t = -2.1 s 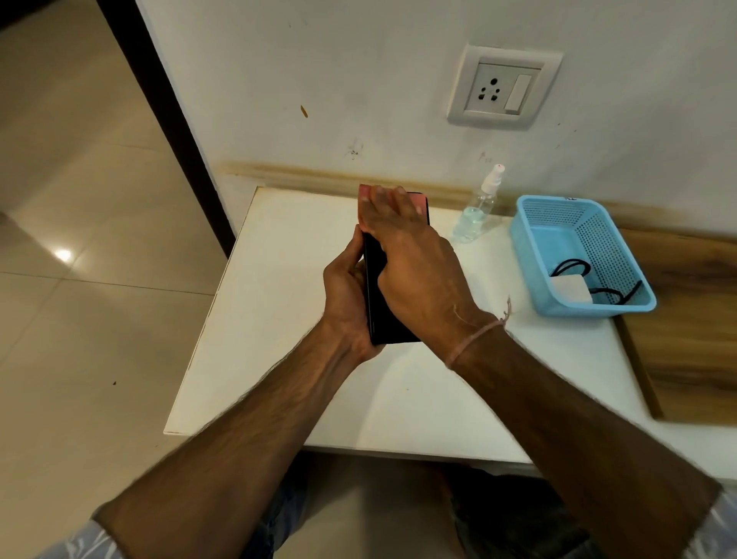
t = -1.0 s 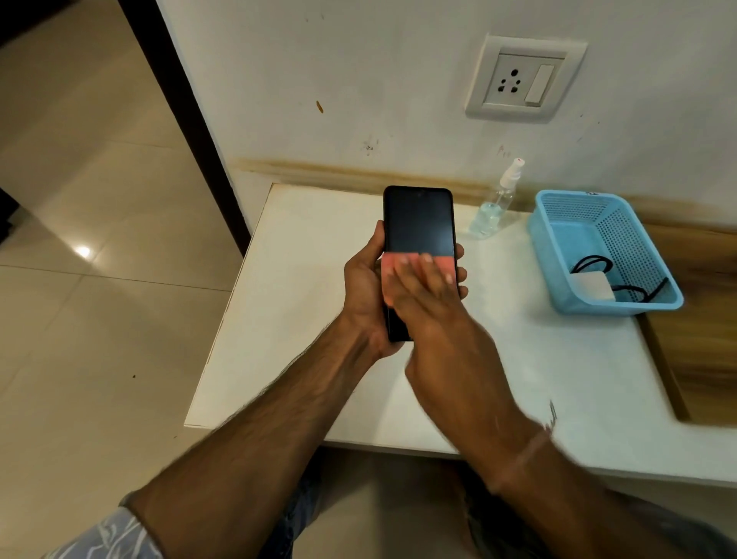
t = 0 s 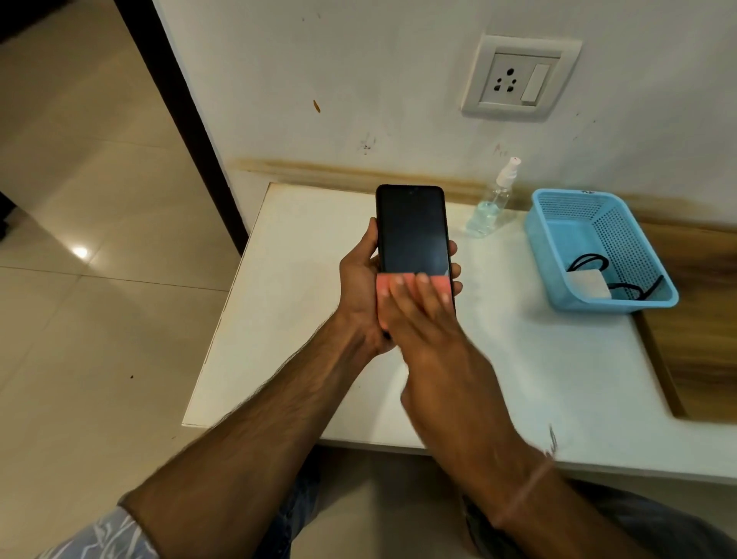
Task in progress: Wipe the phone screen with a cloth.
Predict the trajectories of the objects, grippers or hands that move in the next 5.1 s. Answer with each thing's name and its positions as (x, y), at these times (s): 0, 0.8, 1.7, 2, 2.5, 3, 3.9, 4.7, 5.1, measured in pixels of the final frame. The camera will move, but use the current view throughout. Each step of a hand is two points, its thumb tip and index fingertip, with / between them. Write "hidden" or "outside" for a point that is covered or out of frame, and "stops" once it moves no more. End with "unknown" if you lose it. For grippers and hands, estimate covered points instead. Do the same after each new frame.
red cleaning cloth: (415, 301) (413, 224) (414, 216) (420, 338) (419, 196) (429, 341) (462, 293) (434, 254) (449, 310)
left hand: (387, 223)/(447, 243) (387, 221)/(440, 231) (393, 224)/(435, 227) (387, 224)/(448, 245) (388, 224)/(432, 230) (384, 222)/(448, 243) stops
right hand: (407, 371)/(391, 303) (404, 260)/(387, 204) (402, 246)/(388, 192) (396, 406)/(389, 308) (416, 218)/(396, 163) (438, 401)/(406, 320) (460, 342)/(441, 278) (423, 290)/(408, 235) (458, 353)/(432, 295)

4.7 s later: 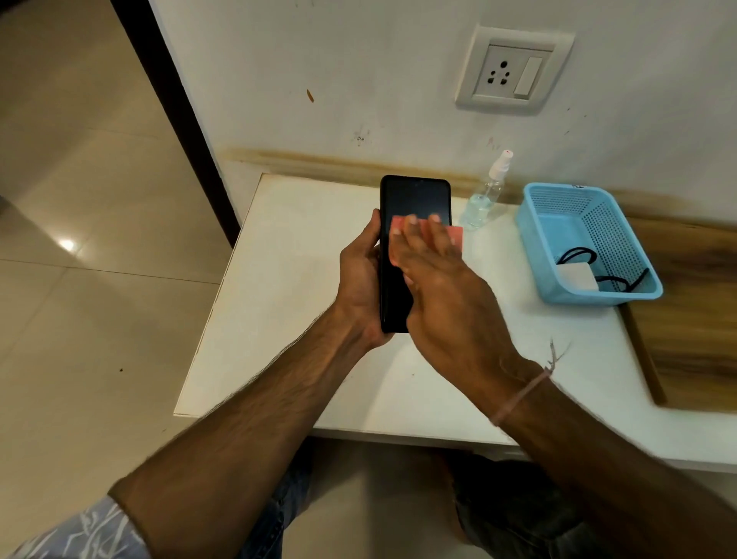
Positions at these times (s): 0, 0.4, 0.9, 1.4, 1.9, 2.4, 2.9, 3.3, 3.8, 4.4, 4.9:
red cleaning cloth: (426, 244) (441, 300) (411, 277) (426, 198) (426, 318) (412, 189) (414, 325) (418, 182) (430, 332) (420, 184) (421, 341)
left hand: (387, 215)/(443, 233) (384, 209)/(442, 232) (384, 214)/(440, 237) (399, 214)/(448, 226) (385, 208)/(441, 230) (385, 209)/(430, 220) (383, 209)/(441, 229) (388, 208)/(433, 218) (398, 214)/(454, 238) (386, 208)/(432, 216) (382, 211)/(445, 233)
right hand: (415, 280)/(401, 225) (449, 342)/(425, 285) (413, 328)/(392, 271) (410, 229)/(406, 176) (398, 362)/(406, 286) (396, 215)/(387, 157) (404, 364)/(391, 297) (413, 200)/(393, 143) (429, 389)/(418, 329) (398, 203)/(398, 154) (405, 372)/(398, 323)

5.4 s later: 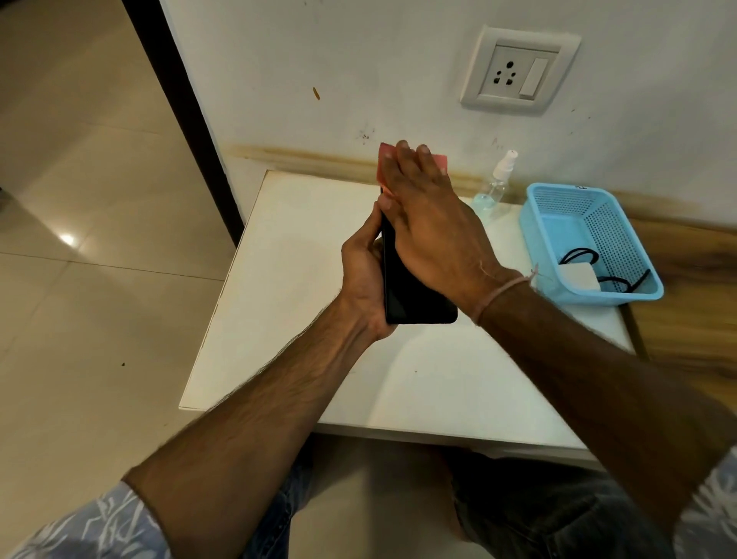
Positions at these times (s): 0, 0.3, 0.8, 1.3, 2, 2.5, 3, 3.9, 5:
red cleaning cloth: (412, 177) (418, 273) (423, 233) (420, 258) (435, 198) (414, 330) (411, 169) (411, 180) (416, 308)
left hand: (392, 207)/(435, 213) (389, 207)/(445, 229) (394, 204)/(447, 224) (389, 204)/(443, 224) (390, 207)/(438, 215) (384, 204)/(445, 227) (394, 205)/(438, 216) (392, 209)/(437, 217) (396, 204)/(459, 227)
right hand: (390, 194)/(392, 149) (398, 313)/(398, 262) (403, 257)/(400, 209) (400, 295)/(399, 243) (411, 215)/(418, 169) (394, 359)/(393, 307) (389, 186)/(394, 140) (388, 199)/(394, 152) (396, 337)/(400, 281)

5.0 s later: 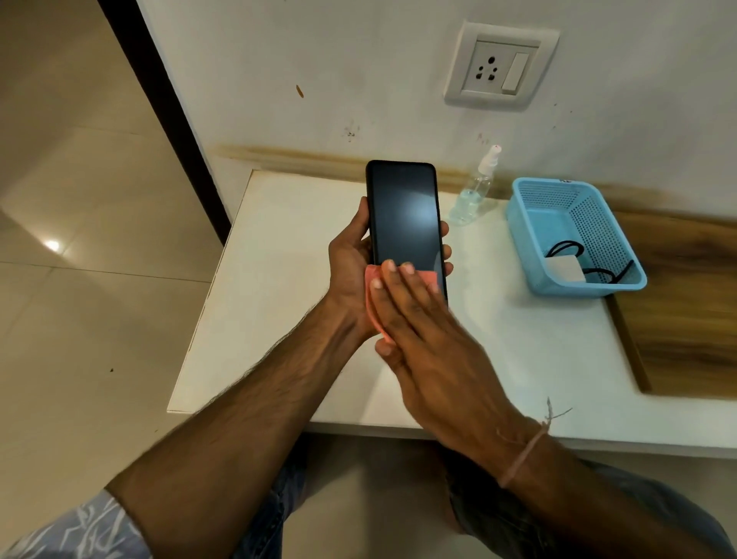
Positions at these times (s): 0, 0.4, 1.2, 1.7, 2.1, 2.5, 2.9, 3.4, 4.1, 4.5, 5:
black smartphone: (407, 236) (410, 237) (414, 240) (415, 242) (414, 243) (419, 246) (423, 248) (417, 247) (405, 235) (417, 245) (403, 233)
red cleaning cloth: (403, 303) (392, 264) (449, 180) (458, 177) (393, 191) (413, 184) (434, 176) (402, 209) (439, 264) (414, 191) (411, 290)
left hand: (381, 200)/(444, 222) (381, 205)/(447, 232) (387, 204)/(434, 214) (383, 205)/(430, 215) (385, 214)/(425, 214) (376, 225)/(418, 198) (391, 216)/(435, 209) (382, 217)/(421, 200) (376, 198)/(428, 214) (387, 208)/(433, 200) (373, 195)/(438, 214)
right hand: (384, 333)/(386, 277) (367, 294)/(370, 240) (419, 209)/(431, 154) (439, 188)/(454, 137) (384, 213)/(397, 167) unknown

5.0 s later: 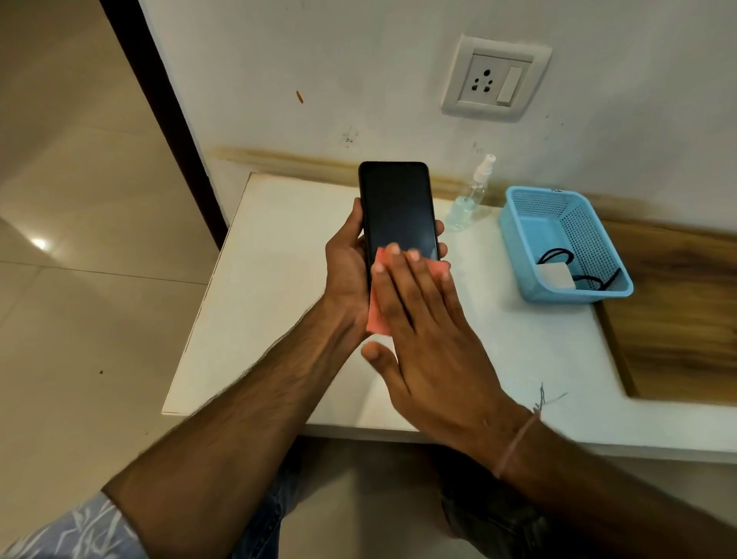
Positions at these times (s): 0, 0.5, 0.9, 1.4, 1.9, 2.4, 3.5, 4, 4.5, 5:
black smartphone: (401, 239) (411, 247) (410, 247) (413, 249) (408, 246) (406, 242) (402, 247) (398, 250) (402, 257) (406, 253)
red cleaning cloth: (409, 294) (409, 166) (428, 314) (410, 174) (413, 328) (403, 165) (421, 340) (494, 279) (467, 250) (481, 255)
left hand: (372, 201)/(435, 221) (379, 209)/(426, 212) (379, 207)/(436, 228) (389, 210)/(430, 210) (378, 207)/(439, 230) (381, 202)/(426, 210) (376, 210)/(438, 231) stops
right hand: (361, 338)/(383, 266) (366, 201)/(388, 142) (400, 364)/(395, 290) (379, 214)/(385, 147) (384, 387)/(382, 306) (373, 194)/(378, 132) (445, 374)/(391, 323) (510, 293)/(490, 265) (476, 261)/(456, 244) (465, 240)/(447, 259)

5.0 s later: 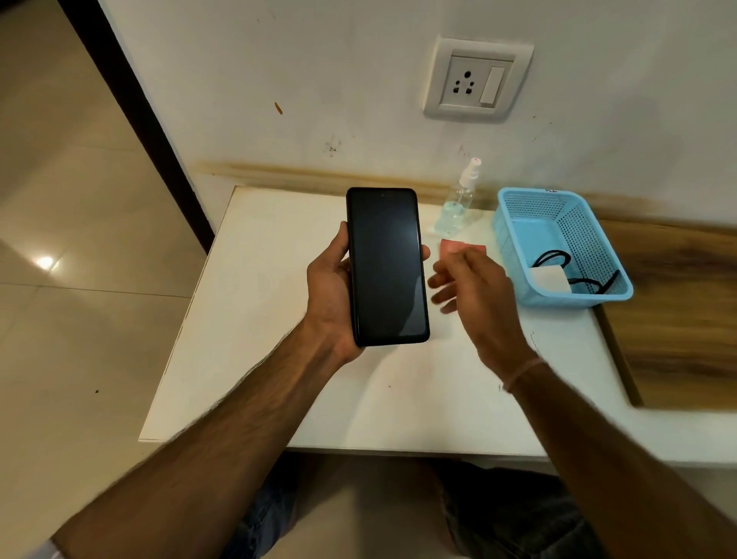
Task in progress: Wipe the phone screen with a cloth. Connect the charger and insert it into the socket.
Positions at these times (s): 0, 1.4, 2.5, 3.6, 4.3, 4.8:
black smartphone: (387, 265) (417, 266) (384, 282) (381, 294) stops
left hand: (352, 227)/(411, 241) (360, 225)/(410, 239) (338, 248)/(372, 263) (335, 250)/(367, 274) (469, 337)/(475, 336) (488, 362)/(487, 364)
right hand: (448, 249)/(432, 269) (463, 267)/(422, 259) (411, 268)/(395, 267) (404, 284)/(400, 282) (549, 275)/(544, 247) (537, 289)/(536, 265)

